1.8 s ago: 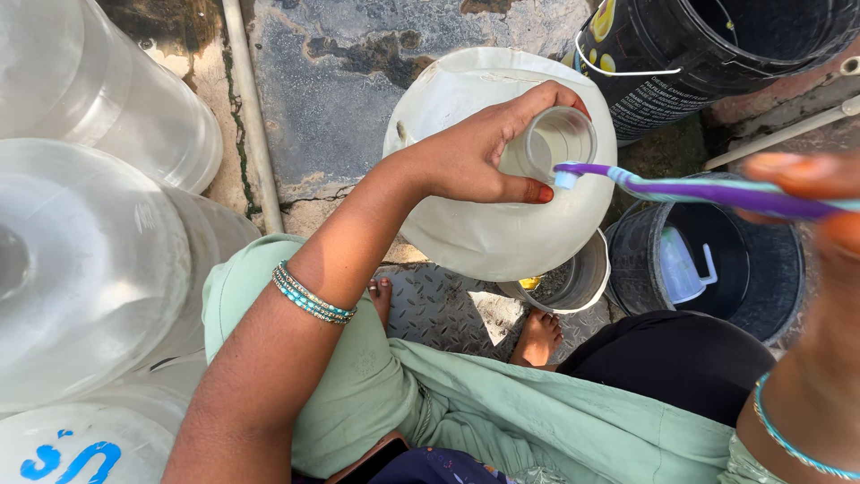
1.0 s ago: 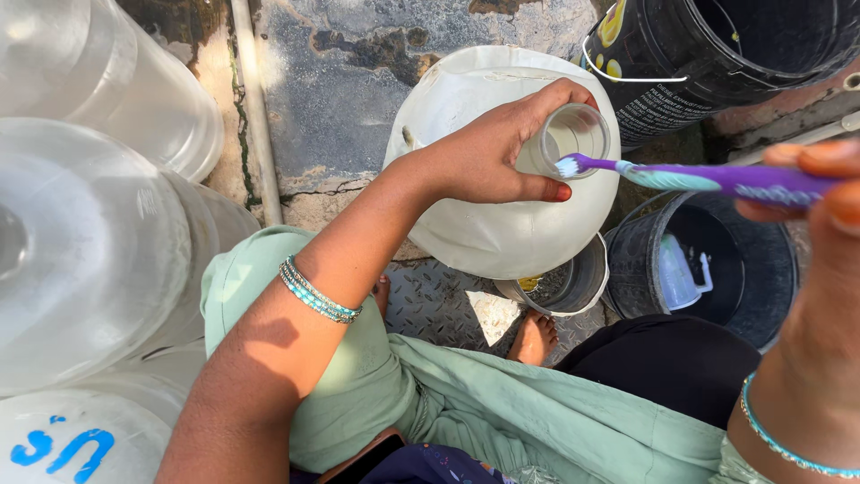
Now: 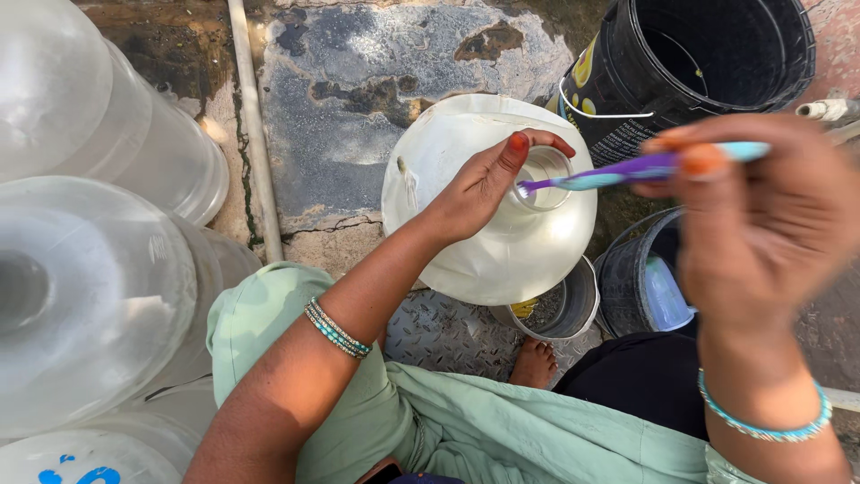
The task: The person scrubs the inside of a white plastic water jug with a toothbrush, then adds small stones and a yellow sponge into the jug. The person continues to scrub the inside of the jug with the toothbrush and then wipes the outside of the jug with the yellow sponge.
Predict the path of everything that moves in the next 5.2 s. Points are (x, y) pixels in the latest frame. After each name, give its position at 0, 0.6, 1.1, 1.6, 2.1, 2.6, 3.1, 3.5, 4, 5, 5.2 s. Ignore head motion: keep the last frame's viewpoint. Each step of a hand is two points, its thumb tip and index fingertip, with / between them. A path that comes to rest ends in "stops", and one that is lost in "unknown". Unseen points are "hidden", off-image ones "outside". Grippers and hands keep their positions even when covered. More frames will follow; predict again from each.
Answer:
purple and teal toothbrush: (632, 169) (593, 172) (579, 187) (541, 194) (536, 199) (606, 182) (591, 195) (634, 198) (554, 191) (569, 189) (566, 196)
white plastic water jug: (489, 198) (496, 202) (492, 200) (476, 200) (476, 197) (510, 190) (491, 195) (478, 196) (481, 195) (462, 205) (462, 207)
left hand: (515, 144)/(565, 156) (528, 147)/(566, 160) (524, 226)/(548, 147) (490, 240)/(554, 159) (486, 227)/(555, 164) (501, 222)/(561, 165) (488, 224)/(552, 178) (487, 225)/(555, 184) (491, 226)/(562, 167) (532, 251)/(562, 181) (532, 259)/(569, 182)
right hand: (690, 152)/(668, 145) (645, 147)/(617, 149) (612, 178)/(595, 177) (558, 155)/(541, 163) (566, 152)/(556, 162) (624, 146)/(618, 132) (636, 176)/(615, 179) (637, 158)/(608, 166) (572, 144)/(559, 163) (619, 136)/(595, 161) (597, 156)/(578, 172)

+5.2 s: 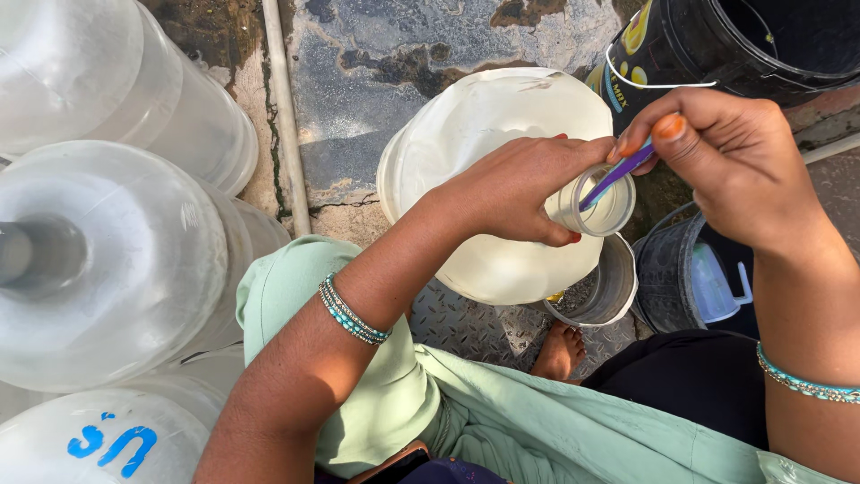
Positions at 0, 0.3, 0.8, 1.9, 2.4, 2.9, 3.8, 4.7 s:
purple and teal toothbrush: (617, 173) (599, 181) (644, 149) (739, 154) (746, 155) (740, 176) (619, 176) (652, 198)
white plastic water jug: (497, 184) (501, 180) (499, 179) (513, 173) (511, 170) (522, 169) (514, 175) (497, 185)
left hand: (570, 242)/(617, 159) (572, 236)/(610, 143) (546, 217)/(595, 152) (551, 209)/(600, 143) (550, 208)/(599, 131) (554, 206)/(600, 127) (549, 210)/(593, 144) (537, 221)/(591, 162)
right hand: (658, 129)/(632, 147) (614, 152)/(605, 158) (737, 100)/(684, 117) (769, 132)/(719, 147) (783, 126)/(727, 143) (744, 141)/(698, 151) (648, 135)/(628, 144) (715, 168)/(675, 170)

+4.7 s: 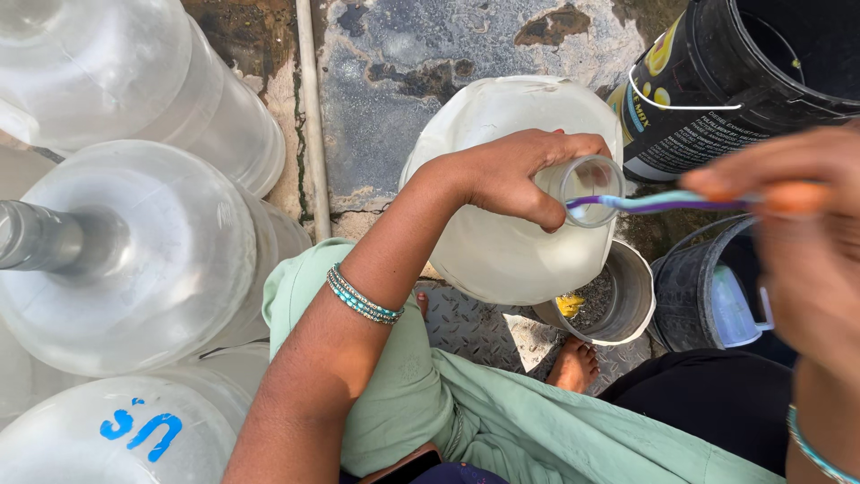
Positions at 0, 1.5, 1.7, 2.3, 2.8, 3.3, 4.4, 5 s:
purple and teal toothbrush: (665, 202) (617, 177) (717, 201) (698, 215) (697, 219) (693, 232) (591, 193) (599, 197)
left hand: (550, 225)/(604, 170) (551, 229)/(618, 163) (547, 225)/(612, 172) (537, 223)/(605, 176) (539, 216)/(612, 161) (540, 228)/(614, 185) (538, 242)/(626, 186) (526, 245)/(625, 186)
right hand: (727, 174)/(688, 176) (671, 129)/(646, 153) (772, 147)/(724, 167) (744, 189)/(720, 207) (761, 204)/(733, 216) (790, 228)/(749, 233) (645, 139)/(623, 177) (644, 153)/(621, 175)

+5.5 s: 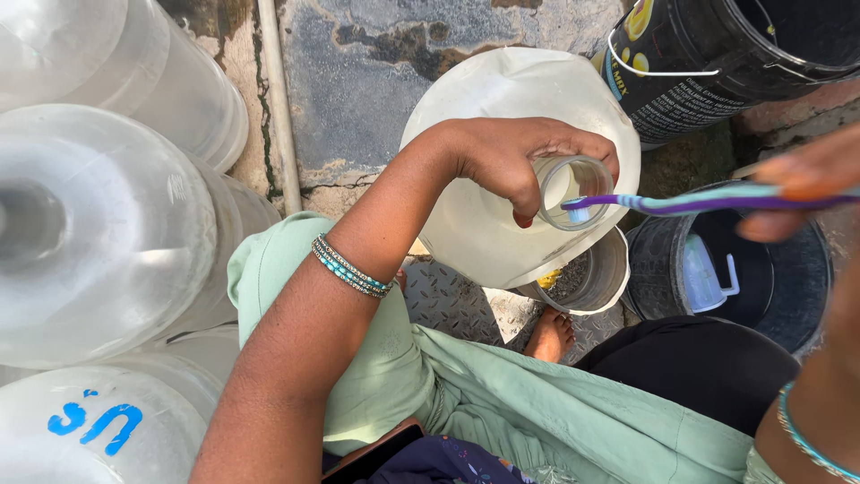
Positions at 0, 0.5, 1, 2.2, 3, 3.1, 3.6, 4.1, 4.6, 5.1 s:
purple and teal toothbrush: (705, 200) (727, 229) (738, 226) (702, 149) (630, 155) (618, 159) (649, 150) (663, 153) (697, 162) (714, 180)
white plastic water jug: (519, 167) (519, 170) (520, 171) (518, 146) (497, 149) (488, 150) (524, 146) stops
left hand: (516, 228)/(604, 196) (512, 227)/(597, 194) (524, 224)/(610, 177) (592, 178)/(608, 87) (553, 183)/(589, 95) (542, 193)/(592, 100) (557, 184)/(596, 100) (548, 197)/(599, 115) (529, 195)/(598, 125) (514, 191)/(588, 143)
right hand: (777, 146)/(720, 156) outside/(781, 226) (832, 212)/(757, 206) (806, 133)/(732, 137) (672, 140)/(646, 137) (655, 148)/(626, 143) (687, 132)/(656, 122) (733, 126)/(682, 134) (778, 158)/(720, 159) (798, 172)/(732, 173)

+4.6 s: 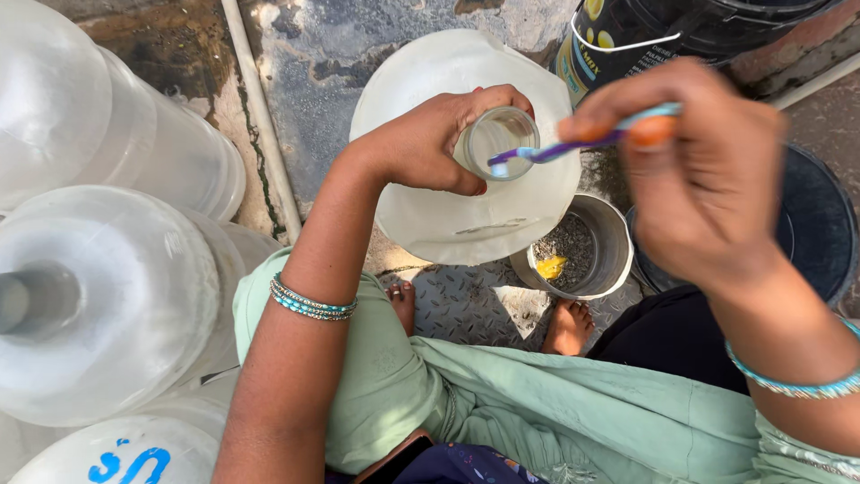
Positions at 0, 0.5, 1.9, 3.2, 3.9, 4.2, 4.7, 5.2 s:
purple and teal toothbrush: (578, 142) (577, 158) (510, 188) (520, 149) (535, 142) (575, 108) (554, 124) (535, 149)
white plastic water jug: (465, 148) (462, 149) (457, 157) (450, 158) (466, 164) (460, 153) (482, 134) (473, 157)
left hand: (476, 193)/(527, 117) (460, 191)/(521, 135) (464, 200)/(540, 131) (479, 205)/(557, 126) (484, 188)/(543, 114) (517, 178)/(511, 80) (531, 171)/(529, 93) (521, 181)/(528, 109)
right hand: (633, 129)/(607, 135) (627, 141)/(603, 148) (522, 194)/(504, 185) (550, 95)/(541, 120) (576, 99)/(561, 126) (671, 114)/(651, 120) (593, 70)/(572, 95) (566, 118)/(544, 133)

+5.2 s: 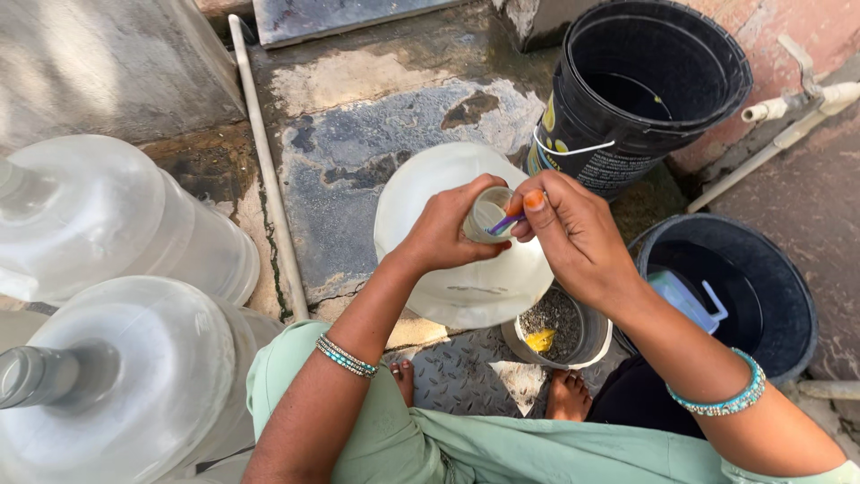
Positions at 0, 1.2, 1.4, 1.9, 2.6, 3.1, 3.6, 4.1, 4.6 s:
purple and teal toothbrush: (508, 223) (530, 236) (501, 222) (510, 227) (498, 214) (505, 210) (502, 213) (503, 208) (509, 204)
right hand: (526, 200)/(515, 212) (551, 236)/(540, 218) (508, 214)/(500, 206) (533, 214)/(522, 213) (510, 186)/(498, 199) (518, 183)/(502, 198) (514, 183)/(499, 198) (518, 173)/(505, 186) (517, 169)/(513, 181)

